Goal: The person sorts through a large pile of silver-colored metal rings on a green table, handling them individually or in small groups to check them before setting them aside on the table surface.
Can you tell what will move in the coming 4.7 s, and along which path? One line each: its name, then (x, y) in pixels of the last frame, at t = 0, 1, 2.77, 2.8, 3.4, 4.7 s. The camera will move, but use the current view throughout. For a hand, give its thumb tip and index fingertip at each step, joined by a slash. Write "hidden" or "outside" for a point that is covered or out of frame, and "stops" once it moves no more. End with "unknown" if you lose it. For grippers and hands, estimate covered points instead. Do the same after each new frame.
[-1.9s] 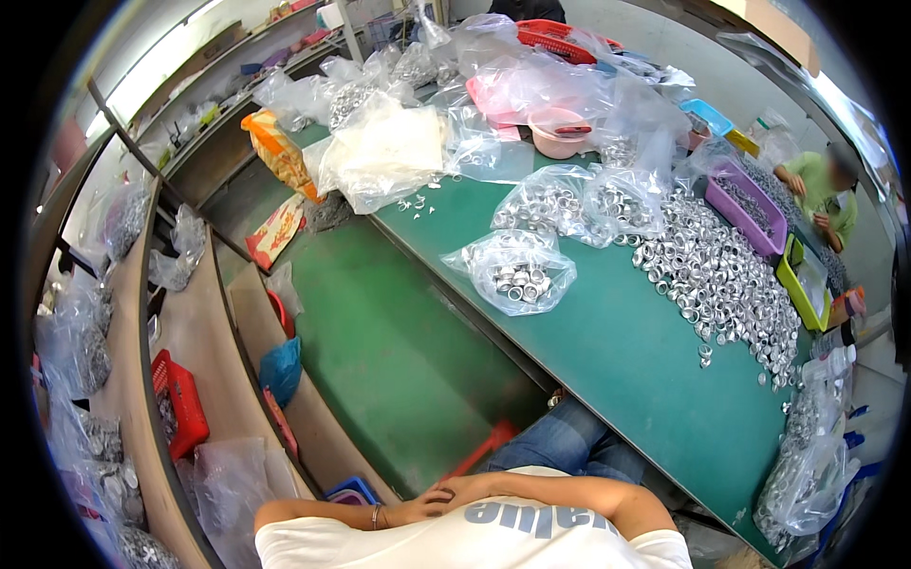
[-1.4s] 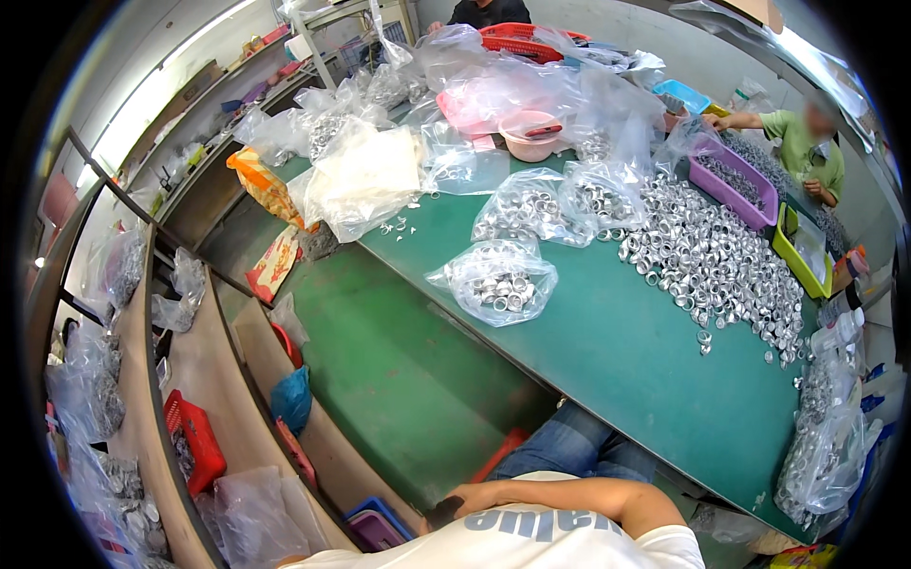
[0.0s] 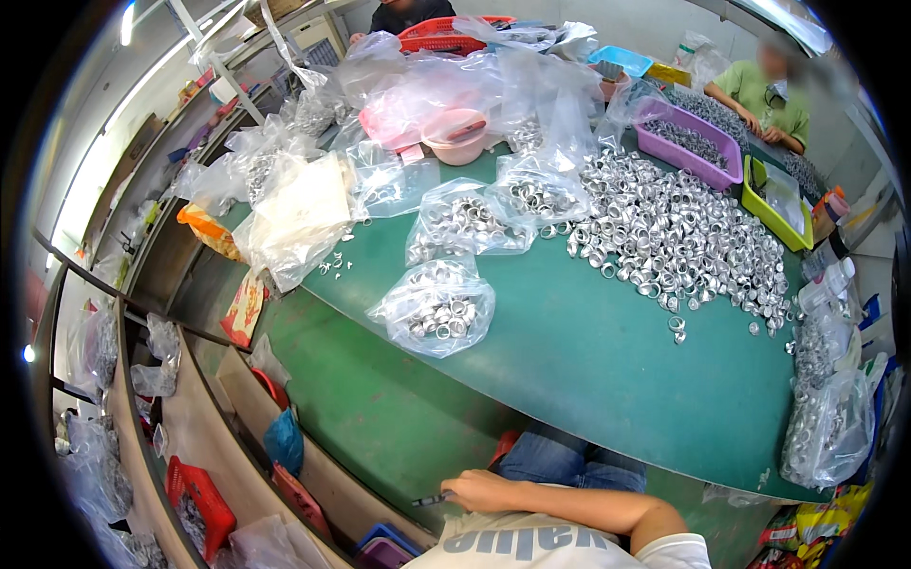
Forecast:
left hand: (413, 518)/(401, 503) (420, 526)/(403, 509) (482, 525)/(486, 509) (482, 526)/(485, 510) (479, 519)/(460, 502) (520, 506)/(497, 490)
right hand: (448, 500)/(451, 495) (507, 490)/(501, 482) (506, 498)/(492, 495) (506, 499)/(492, 495) (493, 502)/(485, 496) (515, 478)/(515, 483)

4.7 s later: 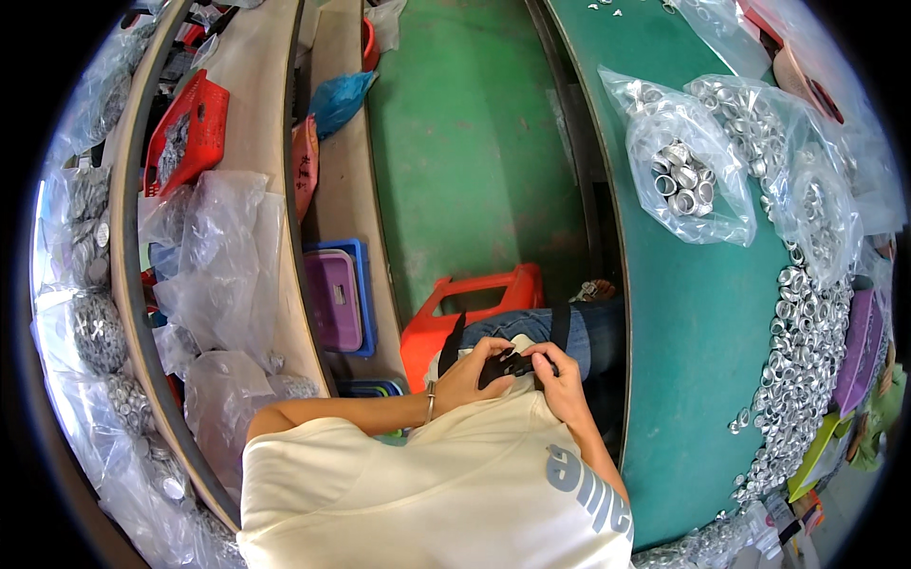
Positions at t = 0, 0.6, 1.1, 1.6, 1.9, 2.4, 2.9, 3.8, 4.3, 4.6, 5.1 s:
left hand: (510, 382)/(507, 344) (513, 388)/(514, 358) (510, 396)/(497, 312) (496, 370)/(495, 317) (441, 356)/(453, 333) (438, 349)/(453, 329) (441, 332)/(454, 317) (739, 439)/(752, 439) (586, 371)/(596, 355) (593, 360)/(615, 331) (576, 333)/(582, 292)
right hand: (535, 355)/(528, 356) (539, 353)/(533, 352) (525, 362)/(523, 355) (493, 351)/(493, 335) (466, 344)/(461, 327) (527, 385)/(549, 361) (519, 445)/(525, 439) (612, 479)/(608, 480) (580, 396)/(589, 392) (615, 371)/(621, 359) (630, 438)/(626, 405)

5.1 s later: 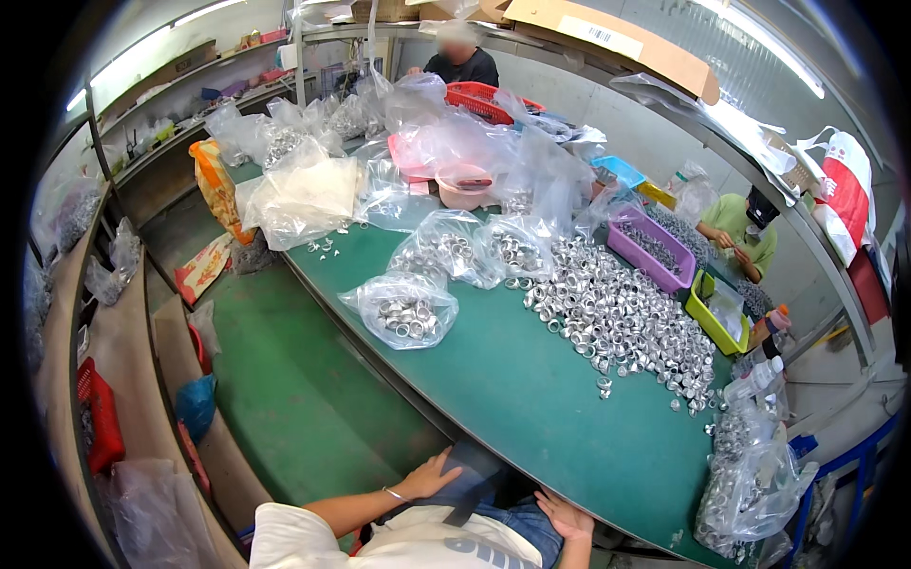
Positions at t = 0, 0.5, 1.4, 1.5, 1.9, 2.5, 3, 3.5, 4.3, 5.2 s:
left hand: (460, 471)/(445, 447) (497, 461)/(491, 440) (504, 464)/(502, 451) (500, 464)/(498, 452) (483, 475)/(478, 446) (488, 501)/(495, 480) (497, 520)/(505, 504) (468, 526)/(469, 523) (541, 451)/(550, 455) (609, 326)/(607, 298)
right hand: (582, 492)/(555, 481) (547, 493)/(543, 485) (523, 503)/(530, 495) (524, 504)/(531, 497) (542, 506)/(549, 499) (525, 561)/(518, 559) (528, 564)/(528, 562) (522, 547)/(523, 544) (577, 552)/(570, 547) (615, 315)/(632, 308)

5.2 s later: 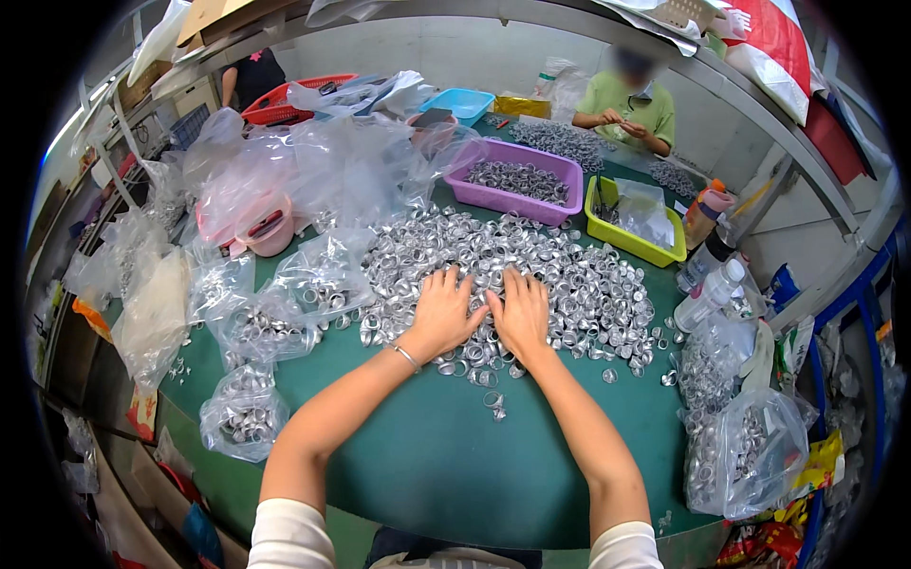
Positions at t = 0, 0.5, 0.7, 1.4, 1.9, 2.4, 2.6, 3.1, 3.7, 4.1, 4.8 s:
handful of silver rings: (481, 292) (487, 287) (486, 292) (480, 364) (472, 417) (481, 424) (480, 424) (480, 424) (480, 424) hidden hidden
silver signet ring: hidden hidden hidden hidden hidden hidden hidden (559, 466) (556, 432) (613, 467) (611, 476)
left hand: (485, 310)/(471, 276) (491, 308)/(475, 272) (489, 313)/(476, 278) (483, 391)/(480, 353) (433, 449)/(457, 426) (446, 467)/(459, 440) (487, 521)/(505, 495) (489, 555)/(493, 538) (472, 475)/(489, 458) (522, 440)/(545, 422) (522, 451)/(544, 440)
right hand: (488, 293)/(508, 272) (492, 286)/(503, 269) (492, 288)/(504, 273) (491, 365)/(491, 345) (502, 450)/(496, 424) (525, 440)/(529, 417) (518, 428)/(515, 413) (566, 456)/(562, 444) (560, 424)/(566, 408) (614, 456)/(607, 459) (615, 469)/(611, 459)

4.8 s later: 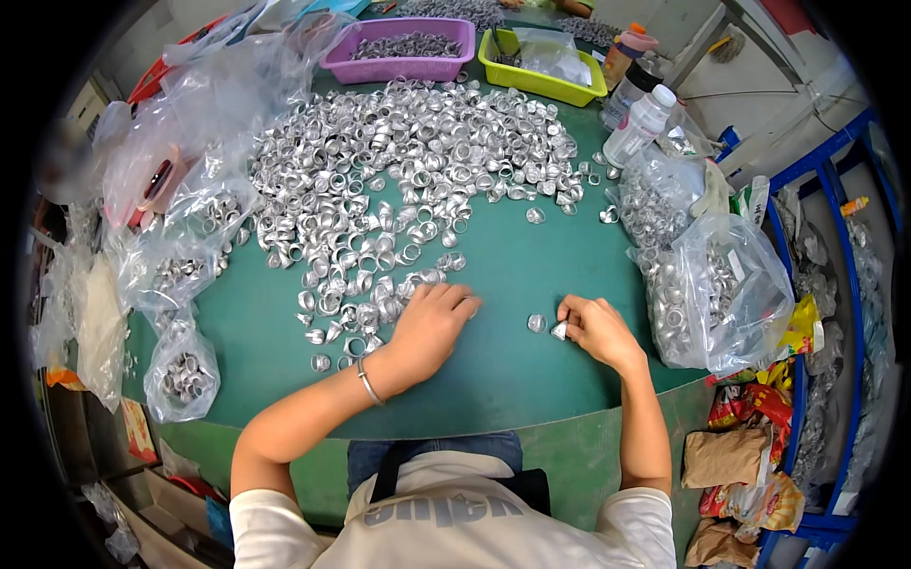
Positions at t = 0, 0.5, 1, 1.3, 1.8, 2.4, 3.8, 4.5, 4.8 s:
silver signet ring: (535, 215) (535, 215) (537, 224) (545, 302) stops
silver signet ring: hidden hidden hidden hidden (580, 238) (589, 257) (589, 257) (579, 254) (561, 290)
silver signet ring: hidden hidden hidden hidden hidden hidden (546, 243) (523, 263) (519, 278)
left hand: (454, 319)/(475, 302) (460, 341)/(479, 318) (461, 327)/(479, 302) (483, 330)/(497, 292) (545, 364)/(561, 329) (560, 366)/(571, 315) (533, 254)/(542, 219) (529, 262)/(532, 260) (513, 272)/(525, 273)
right hand: (569, 326)/(563, 315) (517, 343)/(522, 312) (537, 233)/(536, 223) (563, 294)/(553, 276) (581, 247)/(578, 231) (580, 307)/(575, 295) (585, 225)/(587, 205) (579, 263)/(573, 247) (561, 299)/(556, 283)

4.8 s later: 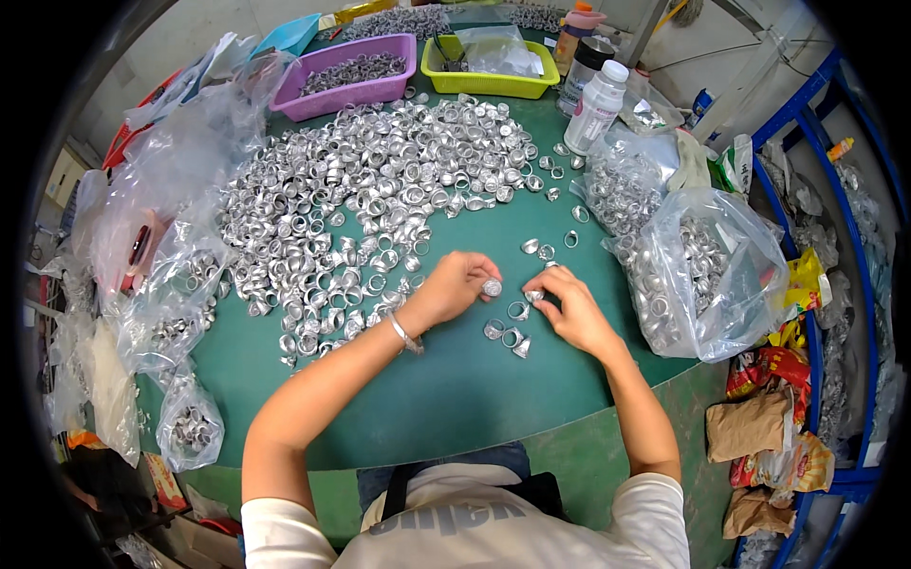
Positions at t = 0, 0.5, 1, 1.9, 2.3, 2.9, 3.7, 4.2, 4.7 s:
silver signet ring: (491, 289) (483, 310) hidden hidden hidden hidden hidden hidden hidden
silver signet ring: (530, 246) (531, 248) (505, 303) hidden hidden hidden hidden hidden hidden
silver signet ring: hidden hidden hidden hidden (511, 312) (474, 346) (274, 361) (263, 342) (263, 342)
left hand: (484, 284)/(497, 283) (483, 302)/(488, 300) (446, 305)/(471, 292) (500, 326)/(507, 308) (500, 312)/(500, 310) (462, 356)/(465, 344) (277, 367)/(269, 358) (304, 358)/(299, 339) (305, 346)/(304, 317)
right hand: (537, 304)/(529, 288) (534, 241)/(531, 230) (511, 287)/(509, 281) (546, 321)/(536, 300) (540, 330)/(541, 310) (533, 344)/(532, 302) (343, 396)/(318, 366) (387, 313)/(374, 287) (340, 334)/(328, 316)

